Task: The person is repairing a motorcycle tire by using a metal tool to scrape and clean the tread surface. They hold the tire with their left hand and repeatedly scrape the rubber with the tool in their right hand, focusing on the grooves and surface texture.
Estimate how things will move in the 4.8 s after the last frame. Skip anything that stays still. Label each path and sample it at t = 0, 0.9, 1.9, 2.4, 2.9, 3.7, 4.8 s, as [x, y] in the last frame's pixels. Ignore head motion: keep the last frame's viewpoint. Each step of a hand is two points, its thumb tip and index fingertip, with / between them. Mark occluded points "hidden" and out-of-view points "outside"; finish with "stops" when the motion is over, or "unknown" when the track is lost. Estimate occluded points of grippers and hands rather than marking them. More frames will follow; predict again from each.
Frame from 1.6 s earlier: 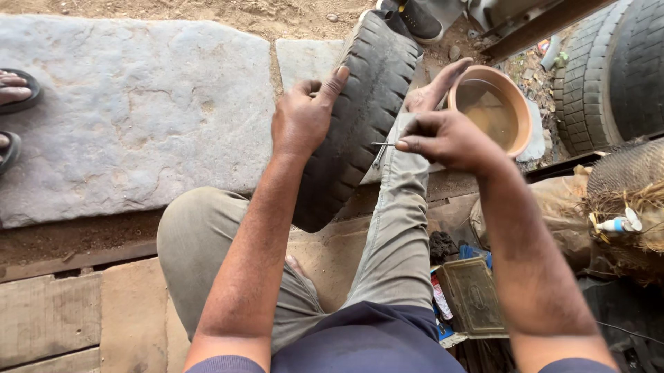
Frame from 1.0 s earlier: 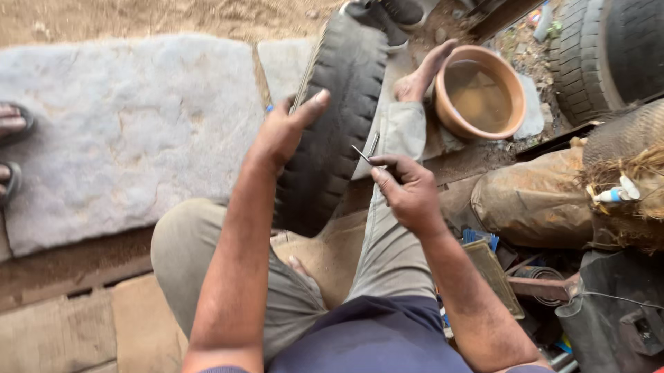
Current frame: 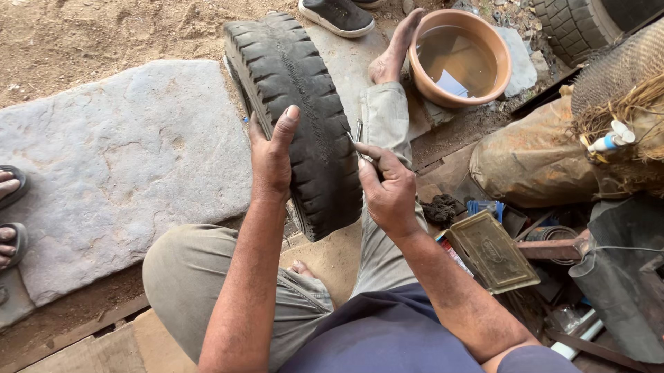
small worn black tire: [297, 124] [291, 118] [279, 108] [279, 105] [269, 107] [276, 115] [279, 119]
thin metal scraping tool: [359, 150] [357, 121] [348, 89] [335, 94] [333, 93] [343, 109] [339, 86]
left hand: [293, 113]/[255, 113] [298, 110]/[248, 108] [295, 104]/[241, 105] [284, 97]/[235, 98] [280, 94]/[233, 97] [278, 100]/[233, 102] [279, 103]/[233, 105]
right hand: [362, 161]/[356, 145] [361, 124]/[356, 116] [359, 83]/[349, 78] [336, 101]/[338, 97] [333, 102]/[332, 93] [352, 119]/[344, 107] [347, 82]/[343, 73]

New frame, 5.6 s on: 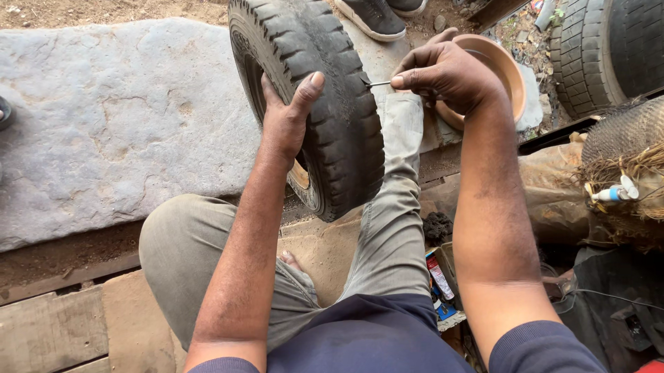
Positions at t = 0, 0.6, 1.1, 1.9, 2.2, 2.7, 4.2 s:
small worn black tire: [311, 102] [311, 95] [315, 96] [321, 112] [320, 113] [321, 114] [315, 107]
thin metal scraping tool: [386, 83] hidden hidden [415, 115] [391, 159] [377, 150] [369, 185]
left hand: [318, 84]/[258, 80] [269, 87]/[290, 79] [275, 92]/[298, 78] [271, 73]/[317, 67] [272, 72]/[317, 65] [275, 74]/[322, 67] [268, 72]/[317, 63]
right hand: [395, 83]/[394, 81] [393, 76]/[394, 74] [378, 127]/[364, 127] [413, 132]/[403, 123] [388, 174]/[389, 145] [380, 167]/[375, 142] [380, 201]/[371, 181]

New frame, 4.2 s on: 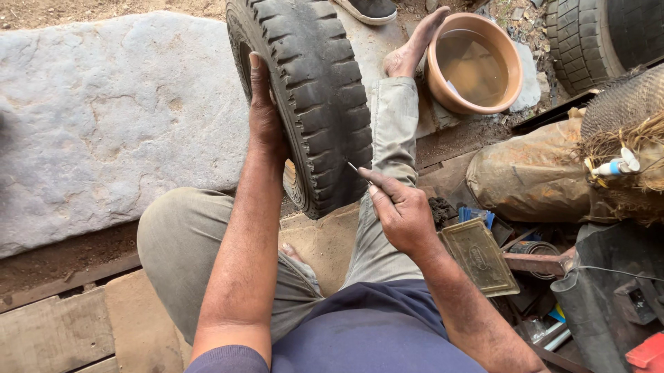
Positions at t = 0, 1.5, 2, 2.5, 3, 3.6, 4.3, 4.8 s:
thin metal scraping tool: [362, 175] [363, 168] [354, 168] [356, 176] [328, 184] [364, 156] [370, 129] [326, 181]
right hand: [373, 190]/[364, 170] [369, 180]/[363, 163] [355, 178]/[351, 161] [362, 190]/[356, 169] [315, 219]/[303, 210] [376, 166]/[367, 153] [400, 105]/[387, 113] [300, 212]/[318, 213]

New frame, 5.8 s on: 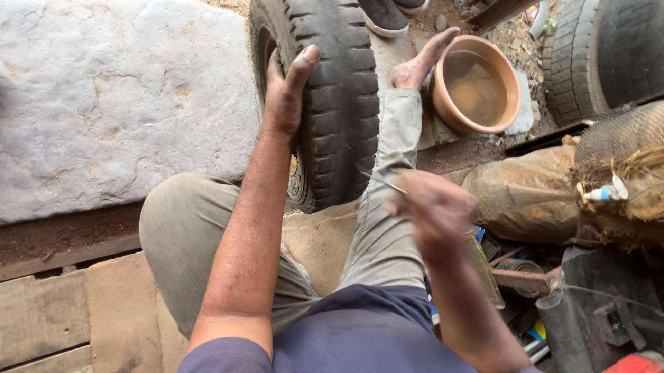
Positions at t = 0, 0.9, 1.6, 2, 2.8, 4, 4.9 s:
small worn black tire: [320, 93] [318, 94] [316, 91] [316, 82] stops
thin metal scraping tool: [386, 182] [376, 152] [377, 141] [369, 126] [361, 118] [402, 109] [357, 124]
left hand: [312, 61]/[278, 48] [311, 53]/[275, 47] [302, 50]/[274, 45] [296, 20]/[296, 16] [296, 17]/[293, 9] [294, 14]/[295, 20] [295, 20]/[290, 22]
right hand: [403, 184]/[390, 195] [396, 159]/[387, 179] [386, 138]/[388, 124] [378, 139]/[373, 127] [367, 123]/[365, 115] [438, 118]/[435, 102] [364, 137]/[361, 121]

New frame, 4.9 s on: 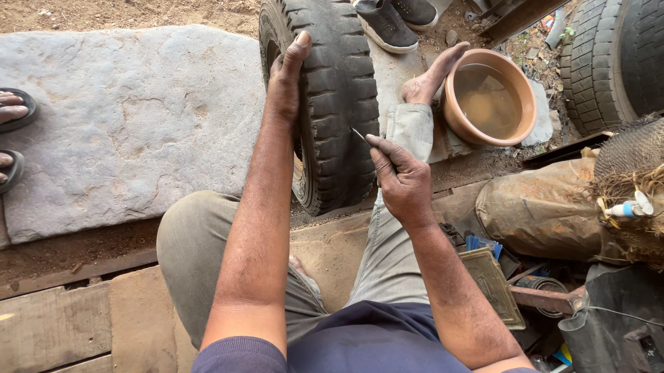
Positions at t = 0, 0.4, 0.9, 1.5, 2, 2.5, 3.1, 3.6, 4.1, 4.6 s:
thin metal scraping tool: [366, 141] [365, 141] [366, 137] [364, 137] [366, 137] [362, 140] [355, 169] [357, 169] [354, 169] [360, 170]
left hand: [304, 43]/[300, 42] [305, 45]/[300, 42] [297, 44]/[294, 42] [308, 36]/[301, 38] [303, 41]/[298, 42] [304, 47]/[300, 50] [315, 68]/[291, 63] [323, 76]/[290, 71] stops
right hand: [373, 154]/[370, 138] [369, 153]/[367, 137] [370, 152]/[366, 136] [367, 149]/[363, 133] [372, 152]/[368, 135] [365, 155]/[362, 138] [365, 176]/[361, 166] [361, 175]/[360, 167] [360, 175]/[359, 167] [368, 175]/[367, 168]

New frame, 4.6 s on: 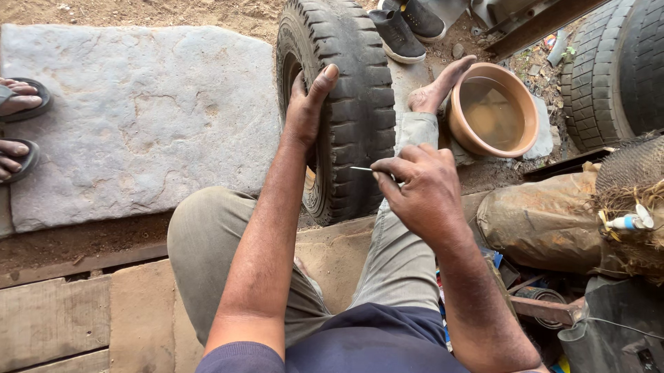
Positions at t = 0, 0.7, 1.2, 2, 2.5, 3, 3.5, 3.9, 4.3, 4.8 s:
small worn black tire: [337, 109] [335, 108] [334, 109] [333, 107] [334, 106] [337, 106] [343, 123] [355, 140] [351, 143] [349, 141]
thin metal scraping tool: [369, 170] [383, 171] [380, 164] [403, 138] [395, 145] hidden hidden hidden [409, 151] [414, 145]
left hand: [333, 75]/[299, 73] [325, 72]/[314, 66] [343, 89]/[307, 82] [341, 90]/[317, 81] [330, 80]/[313, 87] [334, 82]/[317, 88] [321, 77]/[325, 75] [339, 81]/[328, 79] [334, 82]/[336, 81] [329, 78]/[316, 75]
right hand: [377, 176]/[377, 169] [388, 176]/[387, 167] [384, 170]/[382, 161] [399, 143]/[397, 134] [398, 155]/[398, 137] [376, 152]/[372, 141] [378, 149]/[372, 142] [390, 134]/[385, 125] [407, 158]/[403, 150] [413, 157]/[410, 145]

